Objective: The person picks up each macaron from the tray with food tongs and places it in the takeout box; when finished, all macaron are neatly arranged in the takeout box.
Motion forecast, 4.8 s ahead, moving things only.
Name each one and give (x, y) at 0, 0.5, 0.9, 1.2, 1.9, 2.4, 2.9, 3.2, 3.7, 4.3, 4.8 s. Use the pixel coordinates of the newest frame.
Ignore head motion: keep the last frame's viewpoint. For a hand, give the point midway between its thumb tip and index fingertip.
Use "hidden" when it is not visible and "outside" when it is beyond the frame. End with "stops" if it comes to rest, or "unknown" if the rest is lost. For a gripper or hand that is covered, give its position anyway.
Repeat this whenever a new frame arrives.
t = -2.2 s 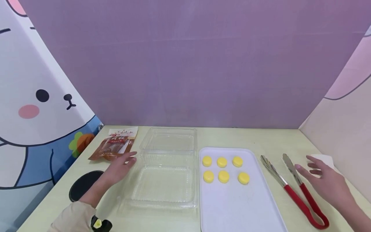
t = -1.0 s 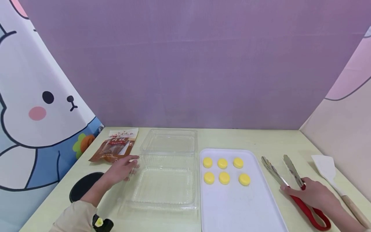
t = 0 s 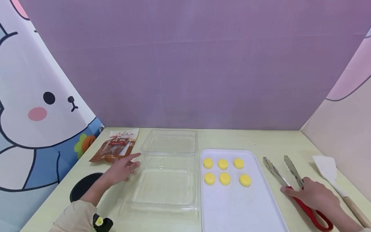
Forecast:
metal tongs with red handles: (298, 190) (300, 178) (299, 167) (298, 160) (294, 156) (289, 165) (283, 178) (280, 182) (280, 183) (280, 183) (276, 169)
yellow macaron: (245, 180) (245, 180) (245, 180) (245, 180) (245, 180) (245, 180) (245, 180) (245, 180) (245, 179) (245, 177) (241, 163)
right hand: (292, 192) (296, 179) (295, 168) (292, 162) (292, 156) (287, 165) (278, 180) (275, 185) (275, 188) (277, 185) (273, 172)

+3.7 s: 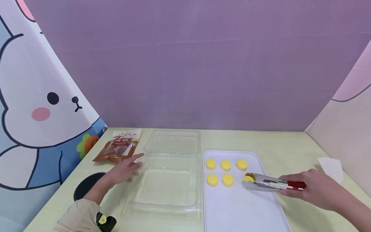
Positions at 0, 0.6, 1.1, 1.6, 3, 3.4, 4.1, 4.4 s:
metal tongs with red handles: (285, 186) (285, 185) (281, 170) (260, 156) (188, 154) (173, 161) (173, 166) (175, 167)
yellow macaron: (249, 180) (248, 178) (244, 164) (227, 153) (164, 158) (151, 165) (151, 170) (153, 172)
right hand: (280, 190) (281, 187) (277, 173) (255, 160) (184, 157) (171, 167) (170, 170) (171, 170)

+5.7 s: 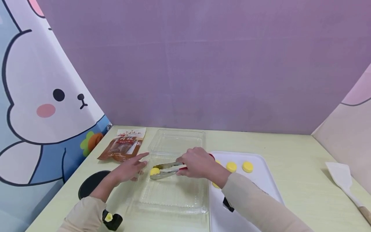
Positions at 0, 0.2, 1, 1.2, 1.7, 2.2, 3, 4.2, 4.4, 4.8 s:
metal tongs with red handles: (181, 168) (181, 168) (211, 159) (219, 159) (242, 160) (260, 169) (270, 187) (269, 190) stops
right hand: (179, 172) (178, 172) (206, 163) (215, 163) (238, 162) (256, 171) (267, 189) (264, 191) stops

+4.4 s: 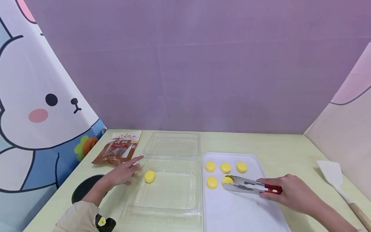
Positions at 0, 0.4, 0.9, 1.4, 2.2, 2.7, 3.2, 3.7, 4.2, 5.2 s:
metal tongs with red handles: (262, 189) (262, 189) (265, 183) (259, 162) (211, 150) (198, 155) (191, 162) (190, 166) (191, 168) (220, 159)
yellow macaron: (227, 182) (228, 182) (229, 175) (222, 156) (182, 155) (172, 162) (166, 171) (166, 174) stops
right hand: (258, 190) (258, 190) (261, 185) (255, 164) (209, 155) (197, 161) (189, 169) (189, 172) (188, 173) (216, 161)

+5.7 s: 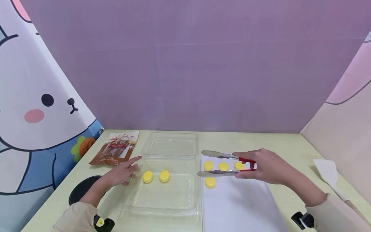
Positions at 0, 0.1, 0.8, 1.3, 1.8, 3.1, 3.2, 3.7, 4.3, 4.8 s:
metal tongs with red handles: (238, 166) (240, 167) (243, 180) (241, 182) (241, 182) (249, 177) (250, 174) (244, 160) (221, 155) (207, 159)
yellow macaron: (210, 182) (210, 182) (210, 182) (210, 182) (210, 181) (216, 172) (216, 170) (210, 160) (191, 160) (183, 168)
right hand: (233, 167) (235, 170) (239, 181) (237, 184) (237, 184) (245, 180) (246, 177) (239, 164) (217, 160) (207, 167)

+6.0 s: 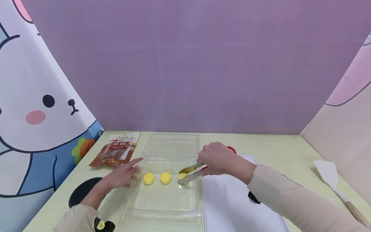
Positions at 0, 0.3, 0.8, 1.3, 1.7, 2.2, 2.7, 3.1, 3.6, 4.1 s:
metal tongs with red handles: (203, 167) (205, 166) (218, 160) (246, 160) (262, 166) (271, 174) (270, 175) (272, 176) stops
right hand: (202, 173) (203, 172) (214, 162) (241, 161) (258, 168) (267, 175) (266, 177) stops

